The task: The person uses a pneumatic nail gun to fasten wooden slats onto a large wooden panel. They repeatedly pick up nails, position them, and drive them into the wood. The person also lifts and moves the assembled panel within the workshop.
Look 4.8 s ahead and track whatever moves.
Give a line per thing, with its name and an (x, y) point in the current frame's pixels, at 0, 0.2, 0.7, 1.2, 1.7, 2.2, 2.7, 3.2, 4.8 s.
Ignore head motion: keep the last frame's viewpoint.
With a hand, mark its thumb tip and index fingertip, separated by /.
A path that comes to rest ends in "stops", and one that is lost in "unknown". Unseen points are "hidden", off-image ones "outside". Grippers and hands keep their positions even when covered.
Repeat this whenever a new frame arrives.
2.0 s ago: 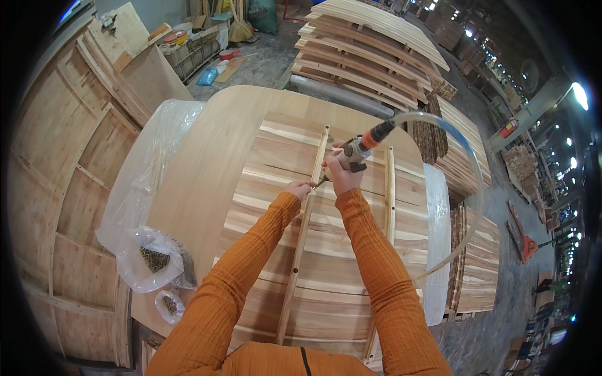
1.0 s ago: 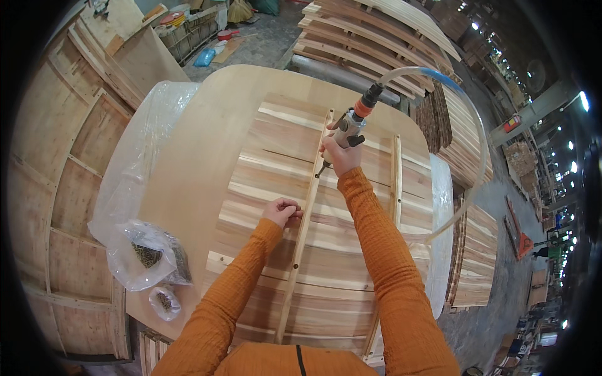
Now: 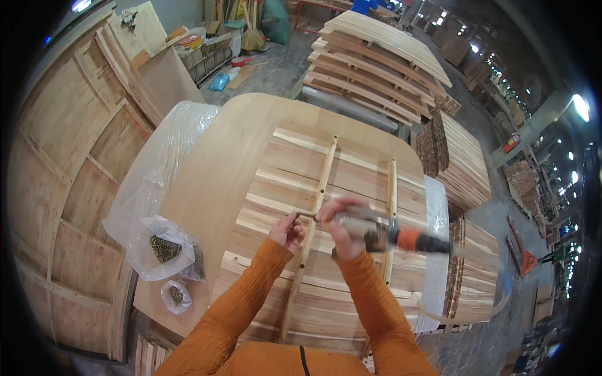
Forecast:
pneumatic screw gun with air hose: (372, 231) (386, 279) (402, 355) (412, 374) (416, 350) (408, 310) (397, 260) (391, 213) (354, 99)
small metal screw: (301, 215) (306, 233) (305, 329) (320, 354) (338, 329) (312, 254) (324, 221) (333, 189) hidden
left hand: (293, 213)/(296, 216) (296, 227)/(299, 231) (257, 279)/(268, 273) (180, 289)/(178, 281) (173, 280)/(172, 274) (292, 243)/(295, 237) (308, 220)/(311, 214) (323, 195)/(326, 187) (319, 196)/(318, 184)
right hand: (329, 221)/(341, 197) (351, 272)/(367, 245) (367, 350)/(391, 327) (385, 370)/(408, 345) (387, 346)/(407, 322) (384, 307)/(398, 280) (372, 250)/(385, 231) (366, 200)/(377, 184) (341, 107)/(342, 104)

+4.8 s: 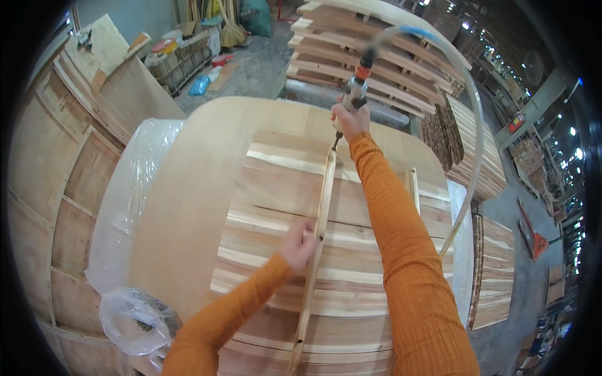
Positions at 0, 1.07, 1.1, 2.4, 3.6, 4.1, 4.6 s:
pneumatic screw gun with air hose: (355, 94) (469, 336) (463, 338) (448, 338) stops
left hand: (315, 241)/(313, 222) (296, 357)/(290, 341) (297, 367)/(291, 353) outside outside/(417, 368) (424, 370)/(416, 366) (473, 291)/(469, 288)
right hand: (336, 106)/(337, 101) (480, 332)/(475, 327) (474, 334)/(468, 329) outside (482, 333)/(479, 332) (490, 273)/(487, 271) (487, 232)/(482, 231)

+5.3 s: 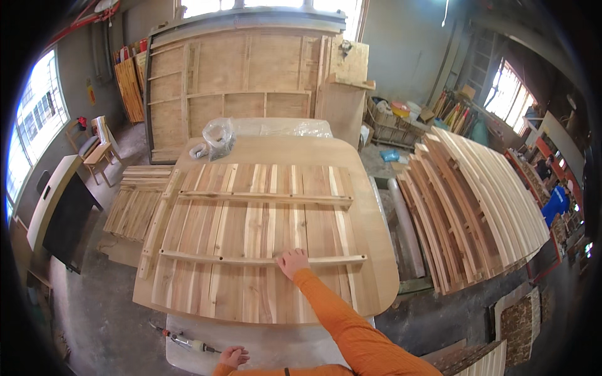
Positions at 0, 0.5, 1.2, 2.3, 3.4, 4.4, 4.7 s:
wooden panel with two fastened slats: (259, 230) (294, 274) (297, 276) (486, 214) (503, 203) (500, 191) (500, 191)
left hand: (239, 349)/(242, 347) (167, 334)/(165, 331) (179, 312)/(178, 311) (387, 208)/(385, 208) (472, 204)/(471, 189) outside outside
right hand: (278, 258)/(284, 256) (331, 307)/(336, 302) (395, 333)/(391, 327) (535, 285)/(534, 277) (491, 318)/(492, 316) outside outside

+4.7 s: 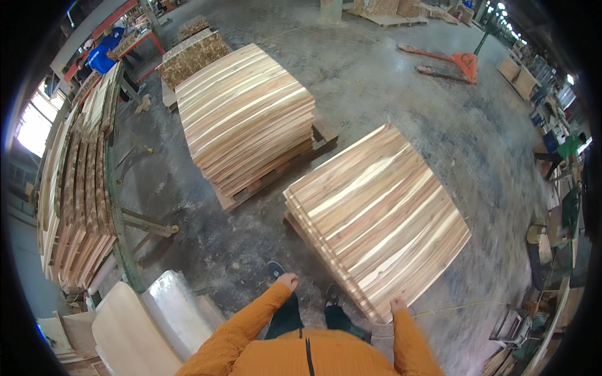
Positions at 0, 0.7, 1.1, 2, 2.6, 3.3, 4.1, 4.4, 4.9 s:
plain striped wooden panel: (381, 216) (390, 208) (388, 208) (377, 269) (376, 196) (320, 146) (140, 327) (158, 353) (166, 342)
left hand: (298, 280)/(299, 278) (309, 186)/(303, 177) (306, 184)/(301, 178) (260, 230)/(252, 223) (263, 118)/(275, 125) (160, 164)/(183, 154) outside outside outside
right hand: (388, 298)/(392, 297) (416, 305)/(413, 313) (418, 303)/(415, 305) (475, 281)/(469, 279) (472, 177)/(467, 180) (446, 110)/(445, 116) (122, 177)/(137, 168) (110, 252)/(119, 240) (103, 265)/(106, 250)

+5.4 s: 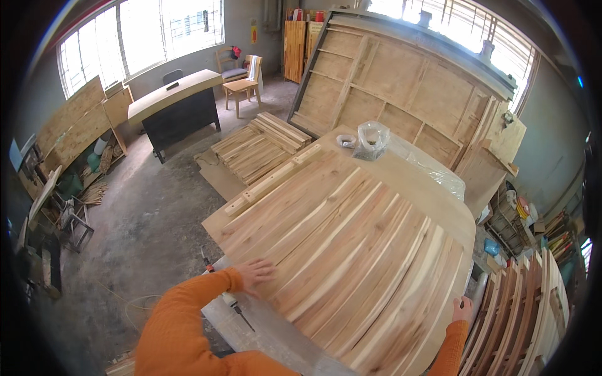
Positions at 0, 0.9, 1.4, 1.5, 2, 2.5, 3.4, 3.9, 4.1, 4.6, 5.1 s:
plain striped wooden panel: (348, 254) (363, 249) (370, 235) stops
left hand: (260, 297)/(277, 278) (271, 278)/(286, 260) (186, 316)/(187, 308) (164, 319)/(163, 317) (138, 316)/(140, 317) (142, 244)/(143, 246) (230, 157)/(229, 160) (281, 146)/(282, 150) (291, 137)/(291, 138) (308, 144)/(308, 147) (311, 153)/(310, 160)
right hand: (458, 299)/(464, 298) (428, 329)/(437, 325) (280, 257)/(293, 247) (277, 244)/(290, 236) (284, 243)/(295, 237) (297, 240)/(306, 241) (293, 248)/(299, 251) (327, 157)/(331, 154) (338, 129)/(342, 127) (356, 128)/(362, 126) (358, 130)/(364, 128)

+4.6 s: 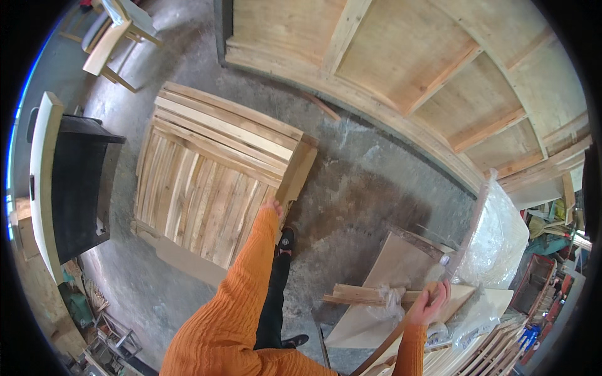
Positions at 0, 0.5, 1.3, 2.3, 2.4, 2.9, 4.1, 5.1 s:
plain striped wooden panel: (408, 369) (408, 369) (408, 369) (408, 369) (408, 369) (408, 369) outside outside
wooden slat with drilled holes: hidden (219, 152) (182, 161) outside outside outside (414, 364) (411, 369)
wooden slat with drilled holes: hidden (222, 147) (188, 158) outside outside outside outside outside
left hand: (273, 193)/(276, 198) (277, 173)/(279, 181) (204, 182)/(209, 176) outside outside outside (433, 347)/(443, 336) outside
right hand: (429, 292)/(442, 283) (430, 301)/(444, 292) (422, 296)/(436, 286) outside outside outside outside outside

